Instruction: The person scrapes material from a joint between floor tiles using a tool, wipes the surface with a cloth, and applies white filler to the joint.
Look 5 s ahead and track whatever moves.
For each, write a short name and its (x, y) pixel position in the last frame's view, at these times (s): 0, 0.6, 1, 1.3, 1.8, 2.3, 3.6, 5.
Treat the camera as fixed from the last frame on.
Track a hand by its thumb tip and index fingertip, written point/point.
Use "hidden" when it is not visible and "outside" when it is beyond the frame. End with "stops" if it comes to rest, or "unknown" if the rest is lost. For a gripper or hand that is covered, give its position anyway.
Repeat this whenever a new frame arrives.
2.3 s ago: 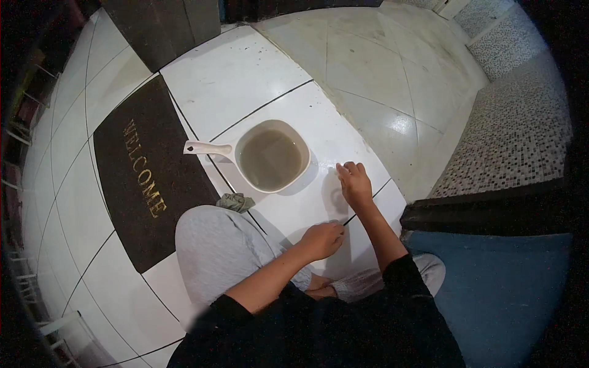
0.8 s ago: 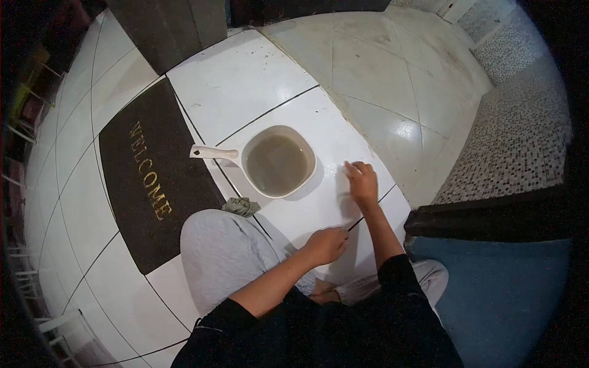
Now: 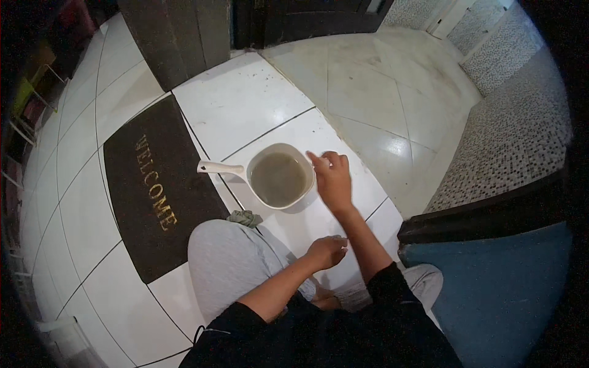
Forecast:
small white sponge: (325, 162) (300, 166) (283, 169) (270, 172) (378, 171) (379, 174) (360, 163) (366, 168)
left hand: (343, 250)/(342, 246) (359, 253)/(360, 246) (357, 265)/(360, 249) (343, 265)/(348, 246) (336, 252)/(336, 243) (334, 233)/(333, 216) (333, 237)/(334, 222) (334, 236)/(334, 221)
right hand: (319, 171)/(312, 156) (285, 180)/(284, 172) (282, 186)/(280, 176) (271, 177)/(273, 162) (372, 176)/(375, 165) (378, 181)/(380, 169) (361, 170)/(359, 161) (366, 172)/(365, 163)

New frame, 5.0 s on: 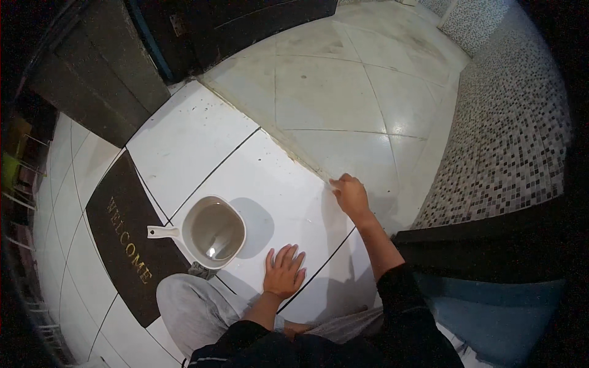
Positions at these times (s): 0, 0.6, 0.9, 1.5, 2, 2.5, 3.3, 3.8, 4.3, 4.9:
small white sponge: (334, 185) (333, 190) (332, 192) (330, 180) (327, 178) (320, 182) (325, 187) (324, 202) (324, 202) (317, 194)
right hand: (335, 189)/(331, 179) (328, 195)/(328, 185) (330, 196)/(328, 186) (330, 187)/(329, 177) (326, 186)/(325, 176) (324, 189)/(319, 181) (326, 195)/(322, 185) (323, 207)/(320, 196) (323, 211)/(320, 200) (320, 201)/(315, 190)

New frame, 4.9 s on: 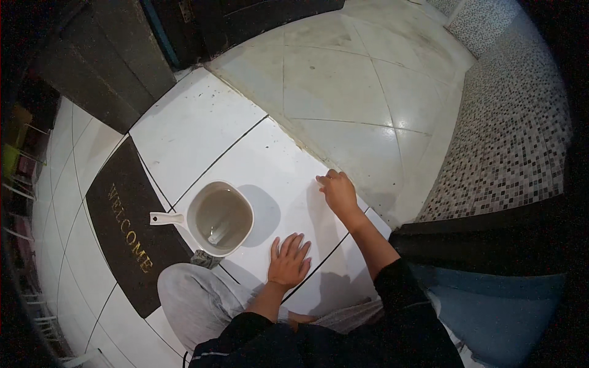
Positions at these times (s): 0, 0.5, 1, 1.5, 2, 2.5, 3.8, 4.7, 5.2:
small white sponge: (321, 184) (332, 190) (326, 193) (326, 180) (323, 186) (323, 191) (325, 185) (321, 192) (332, 181)
right hand: (324, 190)/(320, 180) (331, 197)/(328, 182) (322, 197)/(325, 189) (323, 189)/(326, 182) (324, 188)/(328, 182) (320, 193)/(325, 188) (324, 188)/(329, 184) (320, 193)/(325, 190) (330, 183)/(335, 180)

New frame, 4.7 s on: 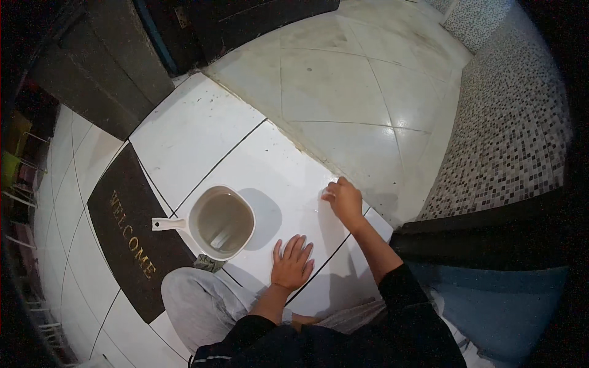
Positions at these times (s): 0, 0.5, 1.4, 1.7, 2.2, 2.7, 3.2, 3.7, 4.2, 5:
small white sponge: (327, 193) (337, 182) (341, 176) (340, 177) (344, 184) (333, 186) (350, 230) (392, 251) (515, 328) (476, 339)
crumpled gray-green cloth: (208, 264) (208, 264) (208, 264) (208, 264) (208, 264) (208, 264) (208, 264) hidden hidden (352, 260)
right hand: (325, 194)/(330, 191) (335, 184)/(340, 181) (337, 179)/(344, 176) (337, 179)/(344, 176) (340, 184)/(346, 180) (329, 187)/(336, 185) (341, 232)/(346, 229) (404, 253)/(401, 243) (511, 343)/(522, 321) (476, 345)/(479, 337)

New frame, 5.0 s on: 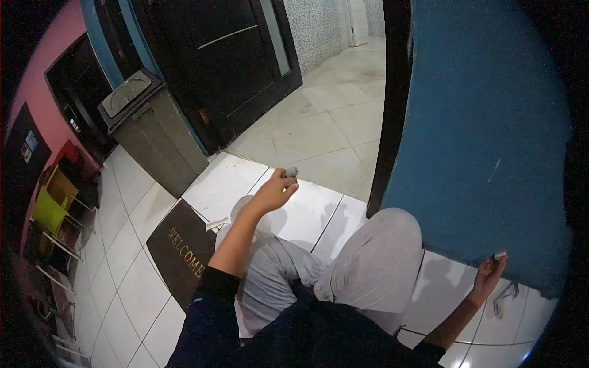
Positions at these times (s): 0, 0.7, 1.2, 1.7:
small white sponge: (500, 255) (501, 281) (517, 252) (525, 232)
crumpled gray-green cloth: (290, 173) (248, 180) (255, 207) (248, 192)
left hand: (297, 189)/(296, 186) (254, 199)/(251, 188) (260, 221)/(254, 209) (263, 212)/(252, 195)
right hand: (503, 259)/(502, 251) (502, 287)/(502, 281) (517, 258)/(520, 250) (528, 241)/(530, 231)

